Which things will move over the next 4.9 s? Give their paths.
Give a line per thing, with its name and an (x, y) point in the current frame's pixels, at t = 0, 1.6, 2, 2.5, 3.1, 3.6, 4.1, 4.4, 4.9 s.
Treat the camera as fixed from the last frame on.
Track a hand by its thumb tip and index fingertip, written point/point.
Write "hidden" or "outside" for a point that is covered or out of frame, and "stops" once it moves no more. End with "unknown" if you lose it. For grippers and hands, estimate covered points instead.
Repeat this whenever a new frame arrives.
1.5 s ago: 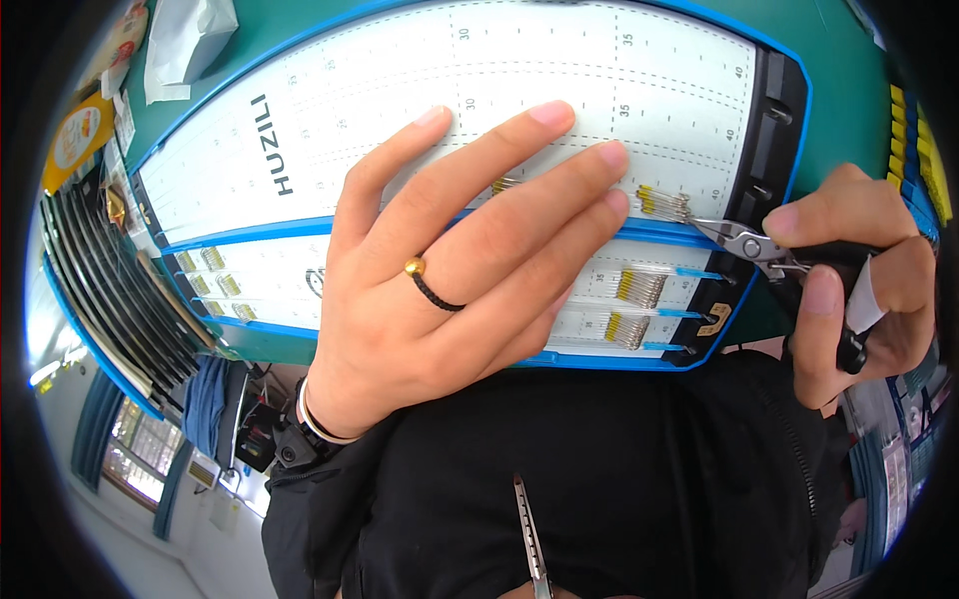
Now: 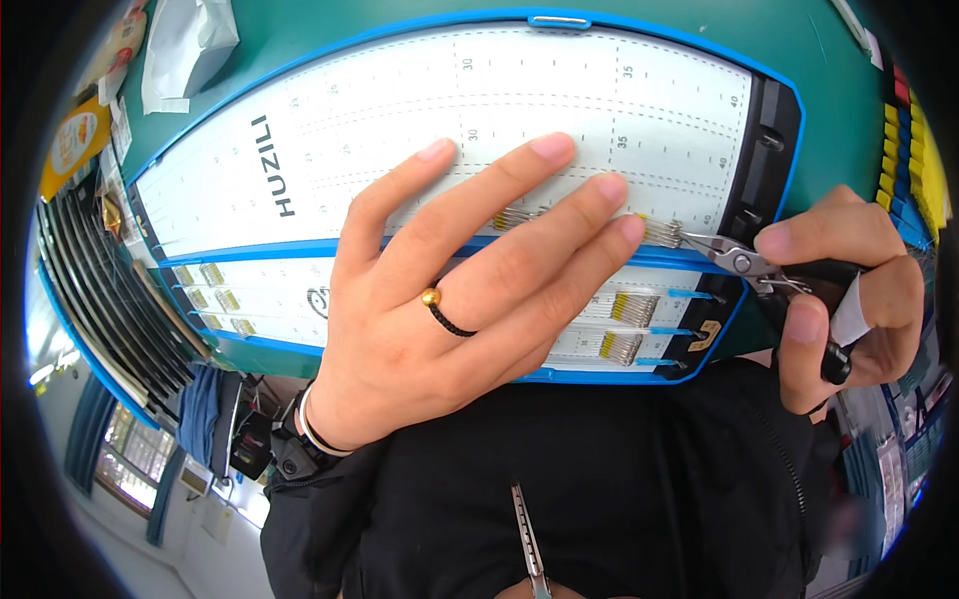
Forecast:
left hand: (536, 297)/(601, 230) (527, 296)/(585, 219) (532, 291)/(597, 222) (535, 291)/(610, 231) (533, 291)/(603, 234) (529, 292)/(582, 217) (533, 301)/(583, 216) (549, 309)/(590, 222) (553, 308)/(596, 227)
right hand: (798, 297)/(836, 318) (813, 279)/(838, 313) (807, 297)/(849, 308) (818, 278)/(843, 310) (804, 279)/(834, 309) (804, 274)/(838, 311) (804, 281)/(845, 305) (797, 293)/(843, 308) (807, 282)/(839, 312)

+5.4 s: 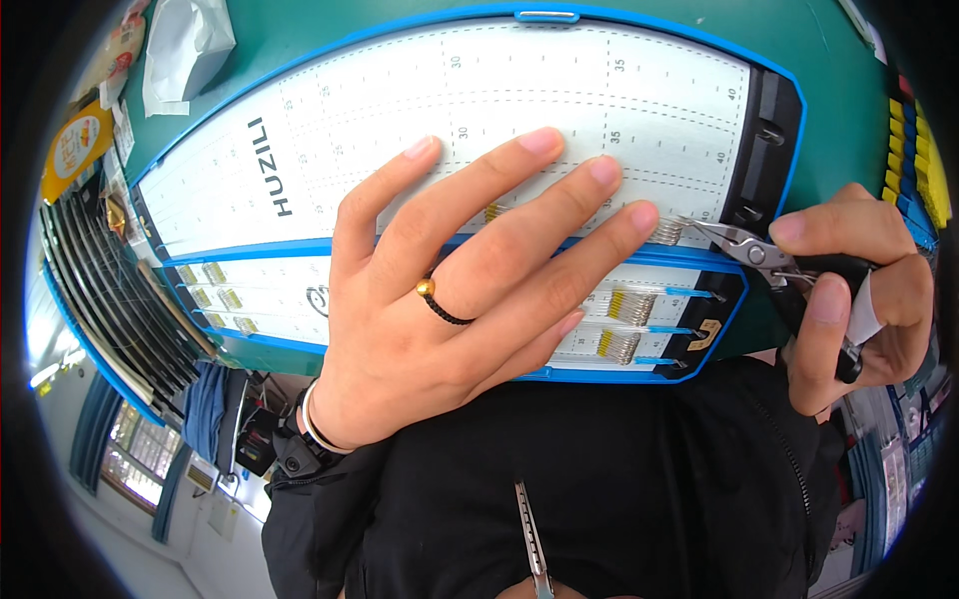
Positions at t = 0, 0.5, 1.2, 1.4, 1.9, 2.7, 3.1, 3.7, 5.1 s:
small black-handled pliers: (776, 264) (770, 255) (774, 258) (770, 257) (806, 260) (836, 240) (820, 232) (783, 213) (795, 236)
right hand: (820, 275)/(845, 309) (816, 267)/(850, 305) (812, 271)/(844, 312) (811, 263)/(841, 300) (847, 271)/(863, 301) (897, 251)/(890, 233) (883, 228)/(878, 209) (817, 241)/(858, 220) (844, 264)/(867, 231)

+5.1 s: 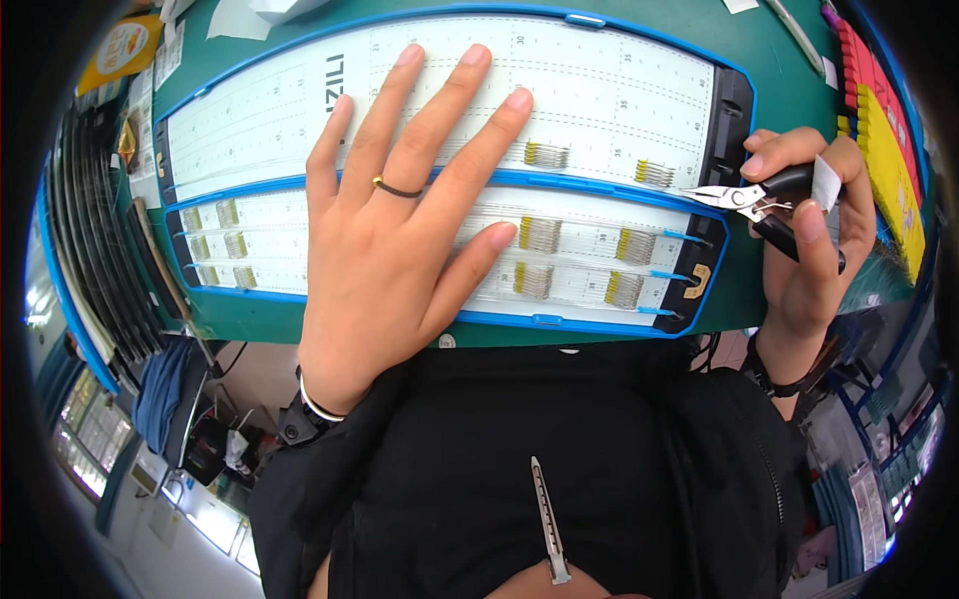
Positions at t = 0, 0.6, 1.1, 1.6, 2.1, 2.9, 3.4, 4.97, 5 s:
small black-handled pliers: (757, 201) (768, 207) (708, 284) (711, 287) (718, 294) (683, 284) (694, 283) (714, 285) (714, 285)
right hand: (796, 210)/(812, 193) (802, 215)/(823, 212) (719, 289)/(767, 306) (717, 294)/(766, 318) (727, 303)/(775, 318) (680, 312)/(737, 319) (688, 302)/(745, 314) (735, 287)/(765, 312) (735, 287)/(766, 311)

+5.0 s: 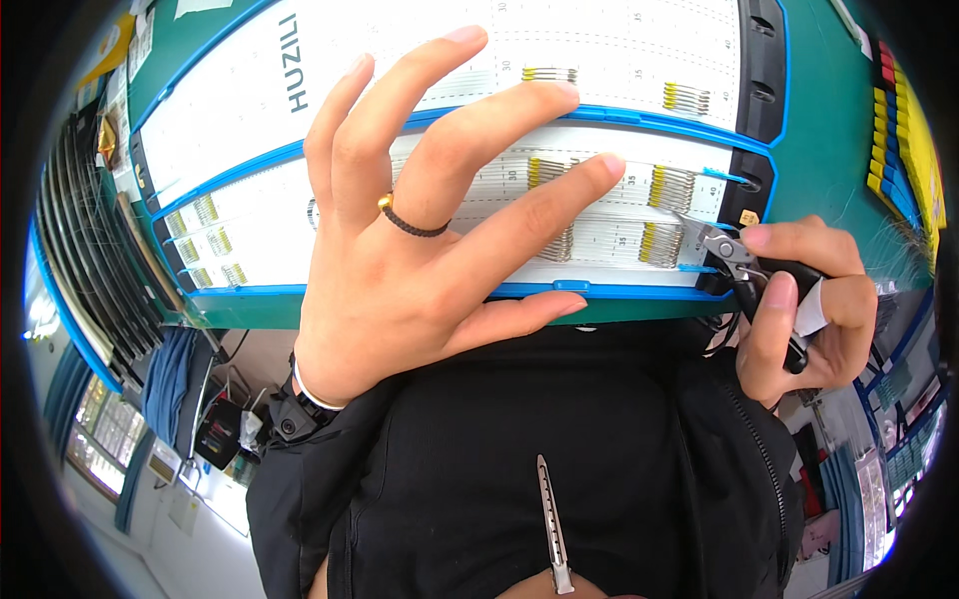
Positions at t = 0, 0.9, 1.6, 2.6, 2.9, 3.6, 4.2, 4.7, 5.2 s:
small black-handled pliers: (742, 265) (749, 196) (732, 183) (752, 185) (750, 185) (765, 188) (770, 184) (772, 182) (812, 160)
left hand: (568, 300)/(578, 181) (558, 312)/(574, 176) (553, 304)/(553, 144) (479, 250)/(502, 117) unknown
right hand: (765, 267)/(800, 300) (768, 235)/(818, 251) (760, 216)/(807, 226) (800, 199)/(825, 233) (793, 192)/(822, 242) (810, 202)/(835, 252) (813, 199)/(839, 240) (816, 193)/(841, 240) (851, 177)/(871, 194)

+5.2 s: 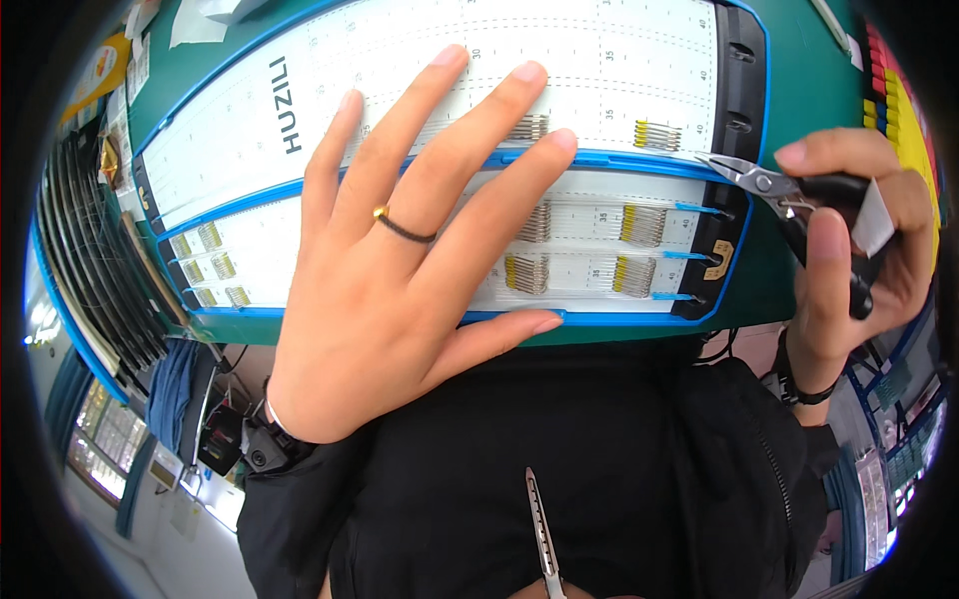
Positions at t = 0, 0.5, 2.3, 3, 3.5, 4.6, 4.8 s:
small black-handled pliers: (785, 193) (764, 176) (784, 179) (773, 179) (776, 185) (759, 194) (757, 194)
left hand: (529, 324)/(555, 155) (565, 299)/(588, 166) (524, 208)/(593, 136) (551, 276)/(600, 176) (560, 279)/(599, 181) (538, 286)/(580, 190) (538, 284)/(580, 190)
right hand: (826, 210)/(847, 226) (802, 185)/(835, 200) (825, 181)/(846, 204) (822, 180)/(837, 203) (824, 183)/(836, 206) (808, 185)/(830, 222) (806, 186)/(830, 225)

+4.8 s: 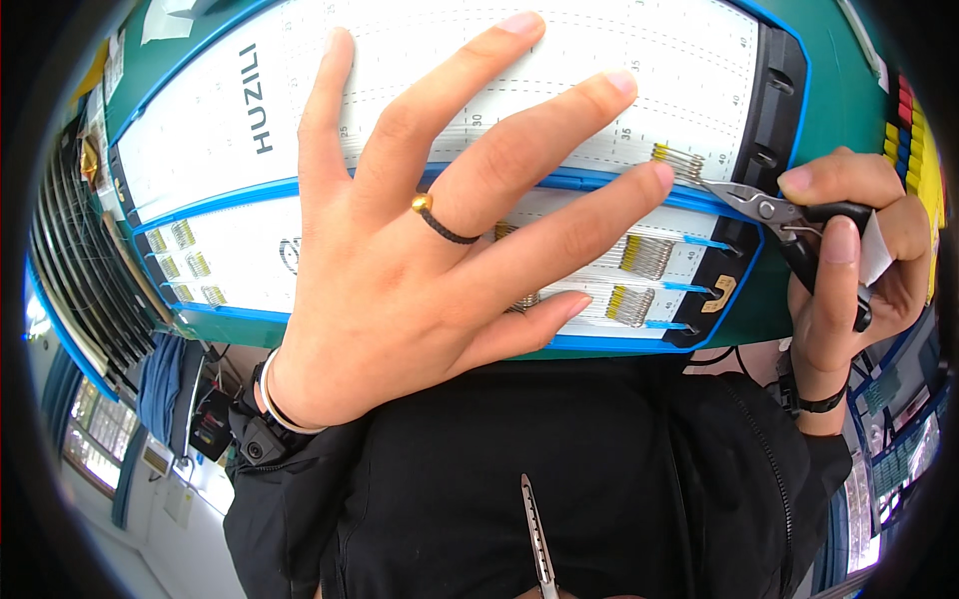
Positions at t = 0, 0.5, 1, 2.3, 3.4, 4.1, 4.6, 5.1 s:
left hand: (542, 290)/(594, 193) (561, 284)/(586, 169) (559, 293)/(584, 183) (558, 265)/(606, 184) (547, 282)/(579, 174) (557, 295)/(564, 191) (559, 292)/(571, 189) (554, 291)/(570, 203)
right hand: (837, 217)/(854, 260) (832, 214)/(855, 260) (821, 236)/(852, 272) (826, 239)/(849, 270) (818, 227)/(848, 263) (825, 238)/(848, 262) (840, 241)/(862, 262) (839, 242)/(860, 261)

